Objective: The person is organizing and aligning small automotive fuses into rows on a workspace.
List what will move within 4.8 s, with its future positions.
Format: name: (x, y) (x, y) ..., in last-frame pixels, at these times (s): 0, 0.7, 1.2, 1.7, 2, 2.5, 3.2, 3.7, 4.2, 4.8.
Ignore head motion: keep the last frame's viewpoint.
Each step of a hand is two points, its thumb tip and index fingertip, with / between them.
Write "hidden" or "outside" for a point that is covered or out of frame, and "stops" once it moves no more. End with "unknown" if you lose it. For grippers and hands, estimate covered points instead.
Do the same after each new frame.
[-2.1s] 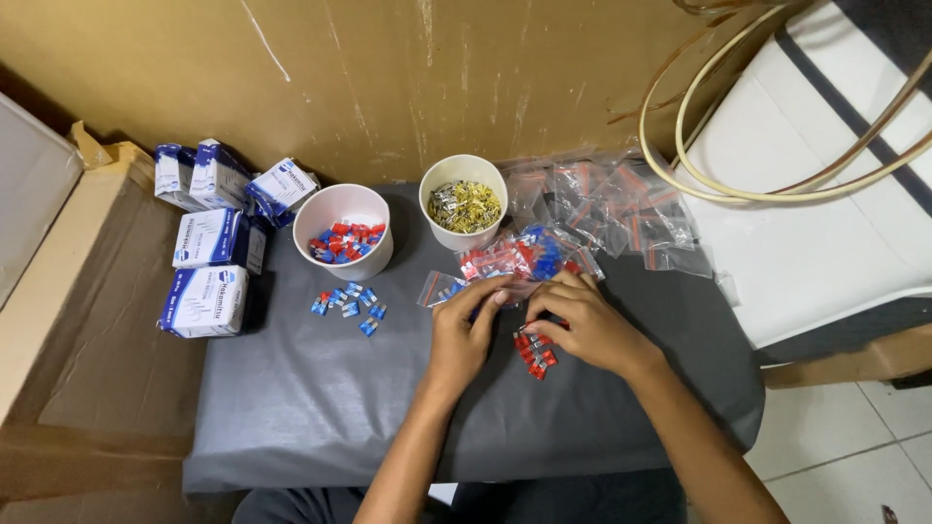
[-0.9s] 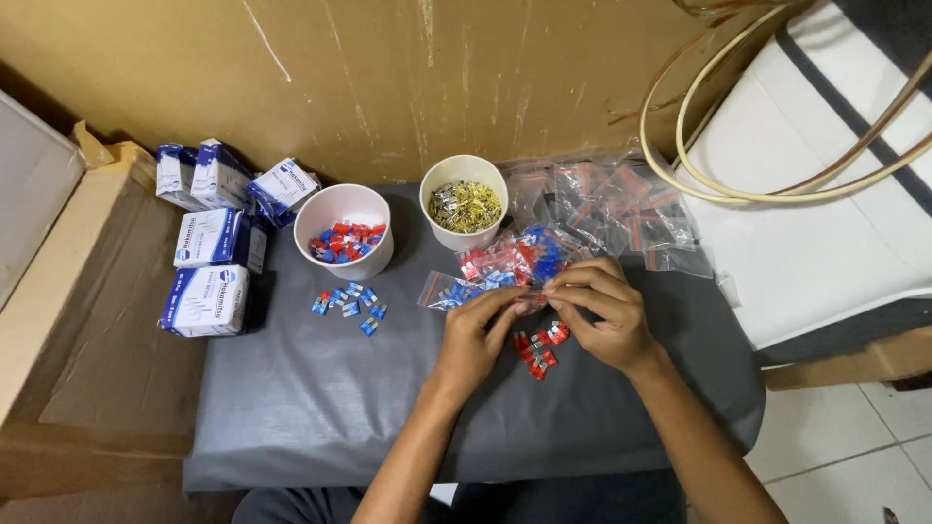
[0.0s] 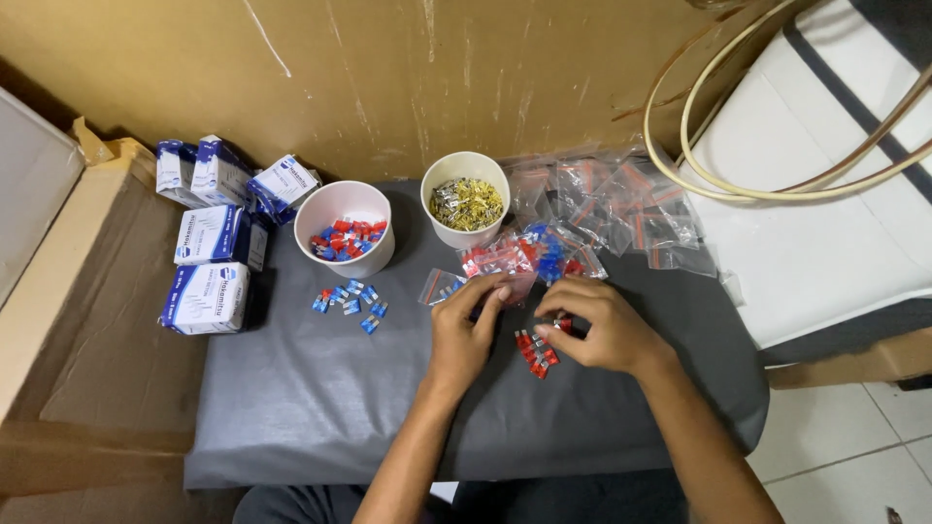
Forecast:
small clear zip bag for red fuses: (510, 282) (514, 290) (530, 298) (532, 303) (531, 304) (530, 295) (520, 296) (531, 305) stops
red blade fuse: (550, 332) (548, 324) (568, 285) (549, 295) (541, 295) hidden hidden hidden hidden hidden
red blade fuse: (562, 323) (562, 323) (562, 323) (562, 323) (562, 323) (562, 323) (559, 325) (566, 291) (547, 299) hidden
left hand: (506, 291)/(509, 277) (508, 293)/(514, 282) (525, 300)/(531, 288) (531, 306)/(537, 293) (530, 305)/(536, 292) (520, 300)/(526, 287) (517, 299)/(519, 290) (528, 307)/(524, 300) (536, 309)/(538, 300) (513, 293)/(526, 283)
right hand: (537, 327)/(535, 316) (551, 332)/(544, 322) (570, 285)/(561, 279) (555, 296)/(546, 286) (553, 295)/(545, 287) (559, 304)/(554, 296) (560, 330)/(553, 313) (566, 291)/(565, 288) (555, 298)/(554, 301) (552, 298)/(548, 294)

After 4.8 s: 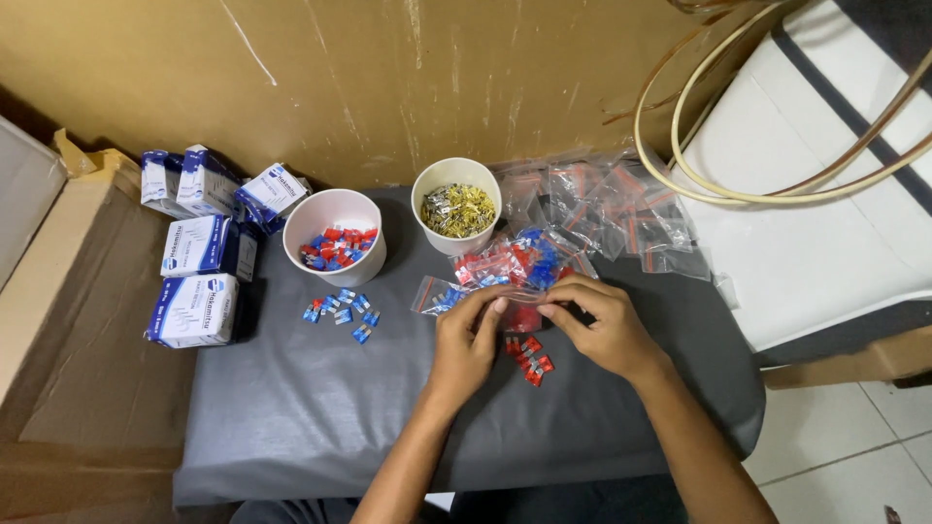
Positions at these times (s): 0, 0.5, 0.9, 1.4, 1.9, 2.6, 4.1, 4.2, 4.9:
small clear zip bag for red fuses: (520, 311) (527, 307) (508, 292) (518, 298) (536, 306) (530, 305) stops
red blade fuse: (532, 345) (532, 345) (530, 346) (545, 318) (559, 294) (542, 295) hidden hidden hidden
red blade fuse: (513, 345) (513, 345) (513, 345) (513, 345) (513, 345) (513, 345) (546, 304) (540, 306) (545, 291)
left hand: (503, 299)/(516, 288) (512, 305)/(524, 286) (492, 298)/(499, 280) (502, 300)/(511, 282) (524, 310)/(533, 292) stops
right hand: (543, 304)/(539, 300) (544, 298)/(535, 298) (533, 353)/(529, 338) (543, 317)/(545, 313) (558, 296)/(557, 291) (551, 296)/(543, 291) (557, 300)/(545, 296) (551, 302)/(542, 299) (550, 299)/(536, 280)

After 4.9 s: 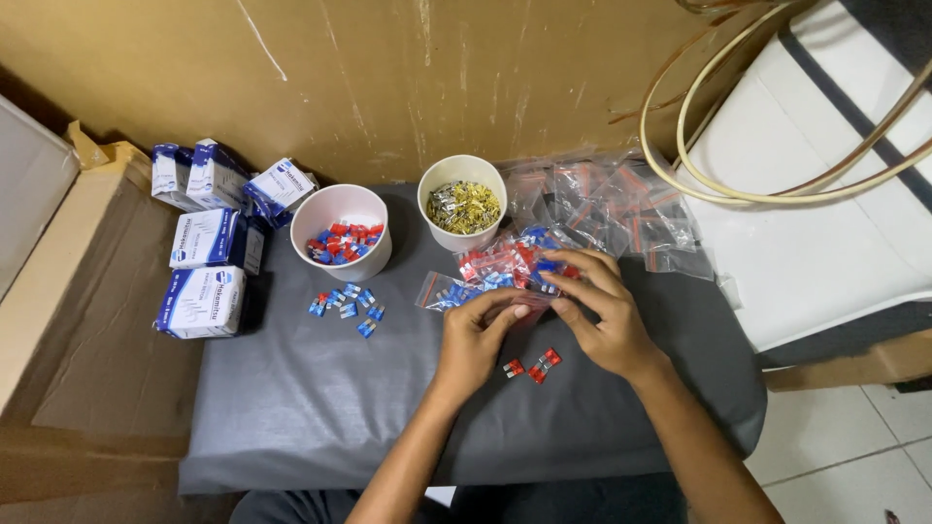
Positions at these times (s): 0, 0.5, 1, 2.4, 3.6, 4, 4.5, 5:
red blade fuse: (550, 358) (550, 358) (550, 358) (550, 358) (544, 317) (555, 292) (548, 297) (543, 296)
left hand: (529, 305)/(530, 290) (515, 296)/(525, 279) (527, 309)/(531, 265) (518, 300)/(529, 293) (516, 299)/(517, 289) (529, 306)/(531, 297) stops
right hand: (553, 297)/(539, 278) (541, 300)/(535, 298) (548, 298)/(546, 298) (545, 300)/(537, 299) (544, 314)/(540, 312) (556, 296)/(555, 291) stops

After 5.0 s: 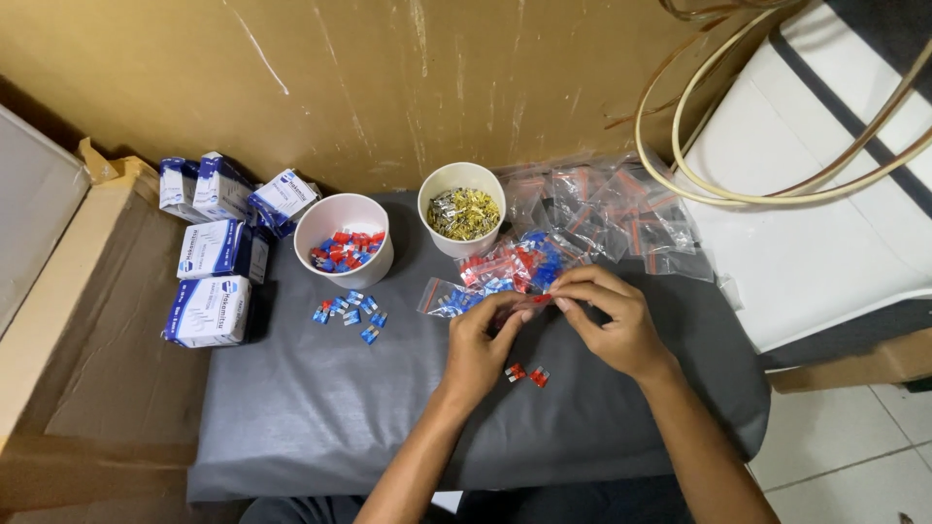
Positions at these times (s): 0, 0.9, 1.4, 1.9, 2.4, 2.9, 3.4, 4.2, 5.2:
red blade fuse: (540, 377) (540, 377) (540, 377) (538, 377) (559, 300) (545, 302) (544, 301) (552, 301) hidden
left hand: (533, 314)/(533, 297) (504, 299)/(514, 291) (495, 294)/(503, 283) (497, 299)/(503, 286) (527, 311)/(530, 301) (530, 313)/(531, 303) (532, 312)/(532, 302) (521, 310)/(523, 299) (493, 295)/(499, 284)
right hand: (556, 297)/(549, 295) (546, 309)/(545, 310) (536, 341)/(530, 330) (533, 384)/(538, 378) (560, 304)/(563, 296) (551, 304)/(549, 300) (552, 303)/(550, 301) (557, 307)/(559, 303) (562, 300)/(561, 292)

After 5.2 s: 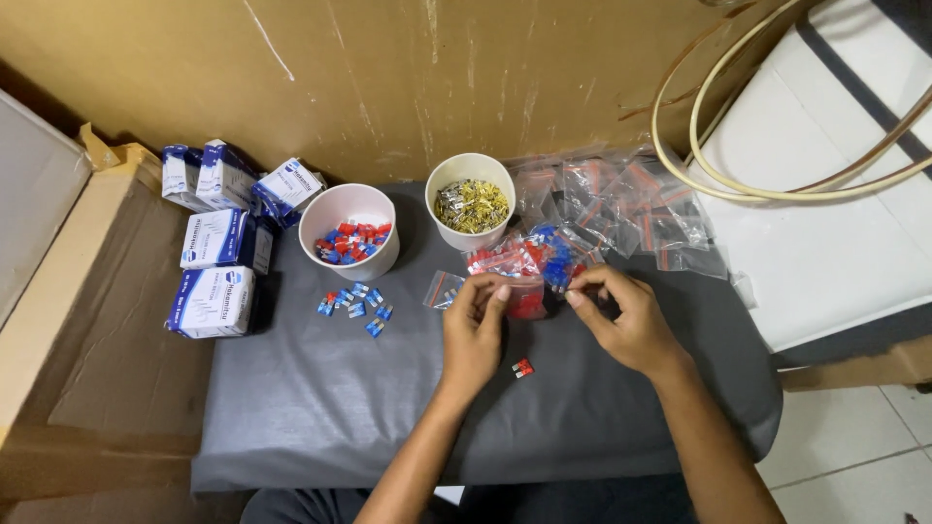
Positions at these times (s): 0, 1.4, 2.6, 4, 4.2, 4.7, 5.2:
small clear zip bag for red fuses: (524, 298) (534, 310) (503, 275) (507, 291) stops
red blade fuse: (523, 368) (536, 296) hidden hidden hidden hidden hidden
left hand: (502, 289)/(508, 278) (538, 307)/(536, 295) (484, 279)/(484, 259) (503, 284)/(488, 264) (509, 288)/(485, 255) (506, 290)/(486, 265) (499, 286)/(501, 294)
right hand: (573, 296)/(572, 287) (544, 297)/(539, 295) (514, 270)/(509, 266) (520, 281)/(531, 256) (519, 284)/(530, 255) (515, 289)/(523, 258) (514, 282)/(520, 274)

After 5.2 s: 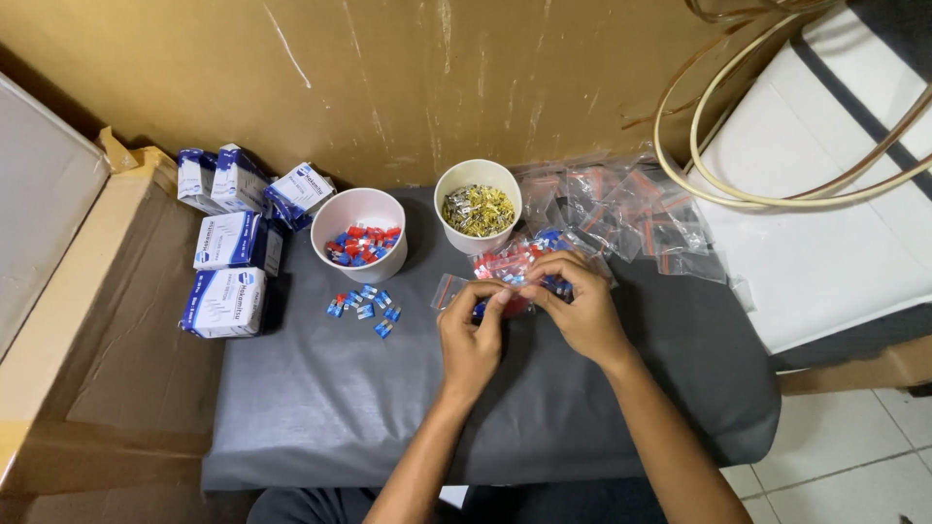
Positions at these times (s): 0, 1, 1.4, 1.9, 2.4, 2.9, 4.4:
small clear zip bag for red fuses: (514, 298) (518, 277) (524, 264) (517, 272) (524, 274) (507, 270) (528, 270)
blue blade fuse: (383, 327) (383, 327) (383, 327) (383, 327) (383, 327) (383, 327) (418, 340)
left hand: (507, 290)/(509, 298) (513, 299)/(476, 264) (513, 297)/(513, 274) (519, 305)/(524, 277) (521, 304)/(520, 271) (460, 314)/(454, 290) (413, 347)/(411, 337)
right hand: (520, 286)/(527, 279) (528, 297)/(539, 246) (534, 280)/(539, 265) (530, 298)/(525, 278) (537, 283)/(532, 261) (492, 289)/(484, 278) (432, 345)/(427, 340)

